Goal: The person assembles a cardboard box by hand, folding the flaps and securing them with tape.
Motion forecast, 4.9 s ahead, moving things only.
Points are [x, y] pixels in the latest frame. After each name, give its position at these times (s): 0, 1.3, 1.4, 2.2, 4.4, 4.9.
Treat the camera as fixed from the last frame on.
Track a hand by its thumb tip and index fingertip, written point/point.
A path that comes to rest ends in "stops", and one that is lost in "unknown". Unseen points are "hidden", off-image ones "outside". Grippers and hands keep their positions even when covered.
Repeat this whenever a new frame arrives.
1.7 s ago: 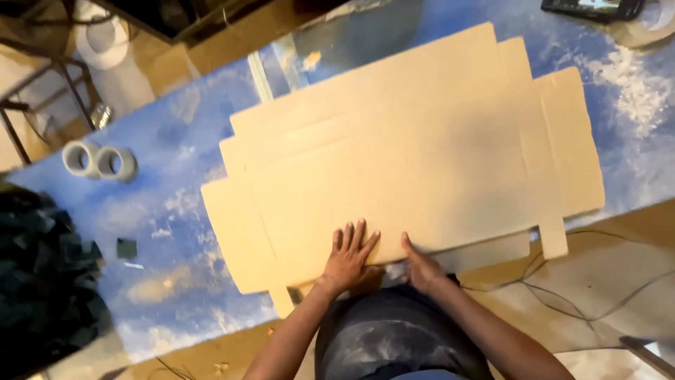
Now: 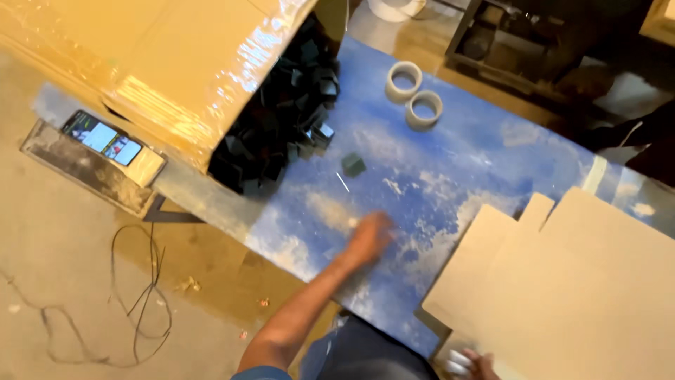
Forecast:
dark plastic corner protector: hidden [432, 336] [431, 336] [429, 315] hidden hidden
left hand: [390, 236]/[391, 223] [424, 307]/[425, 296] [391, 220]/[388, 206] [328, 187]/[330, 174] unknown
right hand: [479, 359]/[454, 355] [417, 346]/[435, 327] [416, 347]/[429, 334] [433, 325]/[429, 305] unknown

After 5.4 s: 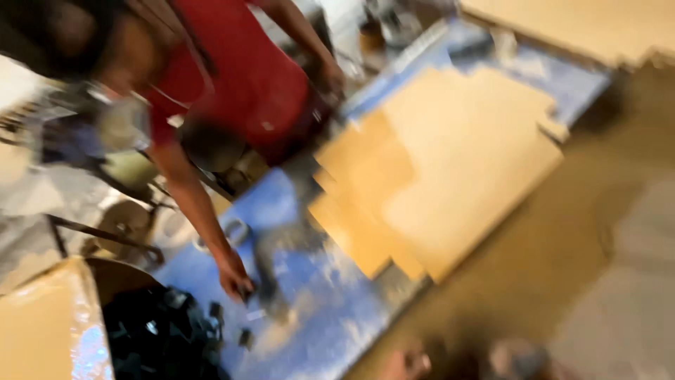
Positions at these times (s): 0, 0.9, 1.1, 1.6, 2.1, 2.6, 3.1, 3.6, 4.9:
dark plastic corner protector: hidden [430, 354] [414, 353] [402, 345] [412, 336] [434, 321] [454, 336] [484, 329] hidden
dark plastic corner protector: hidden [399, 346] [384, 351] [393, 348] [369, 308] [410, 313] [443, 323] [448, 299] [409, 227]

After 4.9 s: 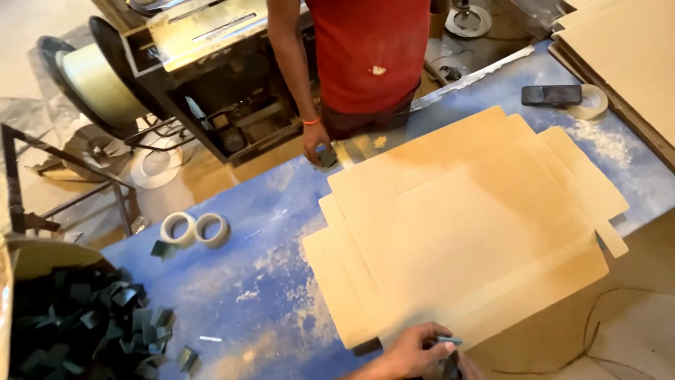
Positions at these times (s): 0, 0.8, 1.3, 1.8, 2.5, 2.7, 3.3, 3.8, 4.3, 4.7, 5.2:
die-cut cardboard box blank: [464, 232] [464, 232] [464, 232] [464, 232] [464, 232] [464, 232] [464, 232] [464, 232] [464, 232] [464, 232] [475, 262]
dark plastic corner protector: hidden hidden outside outside outside outside [523, 357] [570, 269] [566, 271] [563, 272] [563, 266]
dark plastic corner protector: [447, 341] outside outside outside outside outside [362, 367] outside outside outside [341, 378]
left hand: [451, 348]/[449, 337] outside outside outside outside outside/[410, 374] [361, 372]/[352, 361] outside outside outside [353, 379]/outside

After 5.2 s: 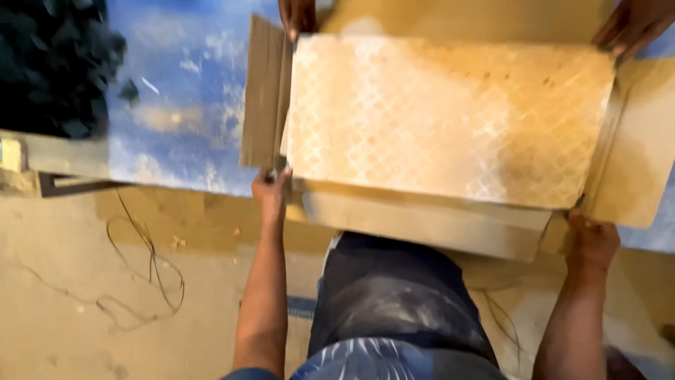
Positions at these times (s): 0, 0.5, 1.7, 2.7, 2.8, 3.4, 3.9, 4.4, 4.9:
die-cut cardboard box blank: [448, 127] [430, 123] [450, 103] [447, 130] [449, 130] [446, 132] [466, 108] hidden hidden
die-cut cardboard box blank: outside outside outside outside outside outside outside outside [448, 103]
dark plastic corner protector: [578, 203] hidden [504, 223] hidden hidden hidden hidden hidden hidden
left hand: [290, 172]/[271, 169] [296, 178]/[290, 172] [233, 181]/[269, 162] [353, 182]/[315, 200] [352, 181]/[315, 200] [350, 177]/[314, 194] [361, 165]/[326, 163] [492, 294]/[508, 268] [415, 201]/[429, 153]
right hand: [573, 214]/[587, 204] [574, 203]/[585, 188] [537, 242]/[543, 192] [665, 169]/outside outside outside outside [642, 256]/[646, 228] [442, 241]/[430, 221]

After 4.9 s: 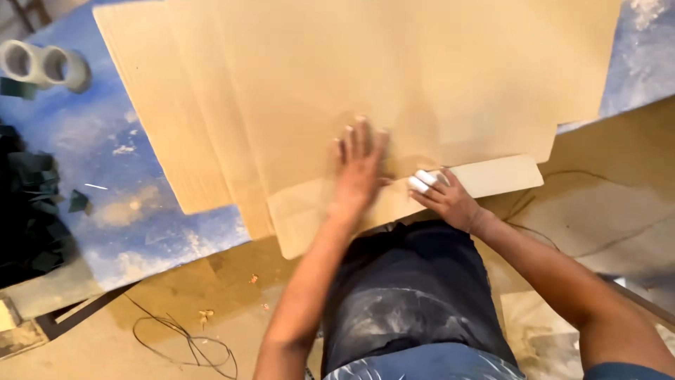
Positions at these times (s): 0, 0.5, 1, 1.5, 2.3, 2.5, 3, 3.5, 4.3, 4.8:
die-cut cardboard box blank: [369, 95] [391, 93] [375, 95] [399, 98] [386, 100] [422, 82] stops
dark plastic corner protector: [78, 202] [78, 202] [78, 202] [78, 202] [78, 202] [78, 202] [78, 202] [166, 166] [272, 271] [302, 279]
left hand: [389, 180]/[383, 129] [361, 190]/[361, 145] [248, 17]/outside unknown
right hand: [432, 204]/[412, 190] [392, 219]/[379, 204] [380, 173]/[385, 210] [376, 170]/[372, 188] [390, 161]/[392, 165] [382, 228]/[380, 218] [488, 148]/[479, 146] [283, 235]/[290, 219] [288, 265]/[291, 257] [293, 277]/[297, 268]

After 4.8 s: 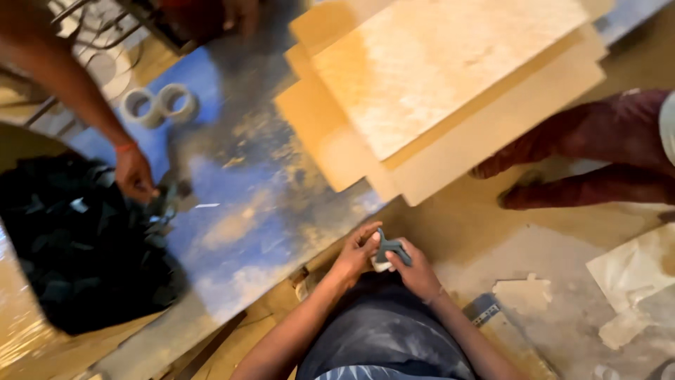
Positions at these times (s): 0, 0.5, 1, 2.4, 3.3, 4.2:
die-cut cardboard box blank: [443, 74] [443, 74] [443, 74] [436, 57] [412, 54] [405, 58]
dark plastic corner protector: [397, 251] [495, 198] [565, 74] [551, 44] [516, 67] hidden
dark plastic corner protector: [378, 239] [349, 188] [347, 176] [346, 198] hidden hidden
left hand: [378, 237]/[381, 229] [352, 183]/[342, 173] [349, 170]/[333, 169] [346, 193]/[315, 216] [362, 199]/[353, 165] [310, 218]/[320, 227]
right hand: [386, 257]/[386, 251] [464, 205]/[460, 206] [566, 90]/[544, 91] [549, 46]/[555, 34] [535, 55]/[518, 27] [533, 62]/[522, 52]

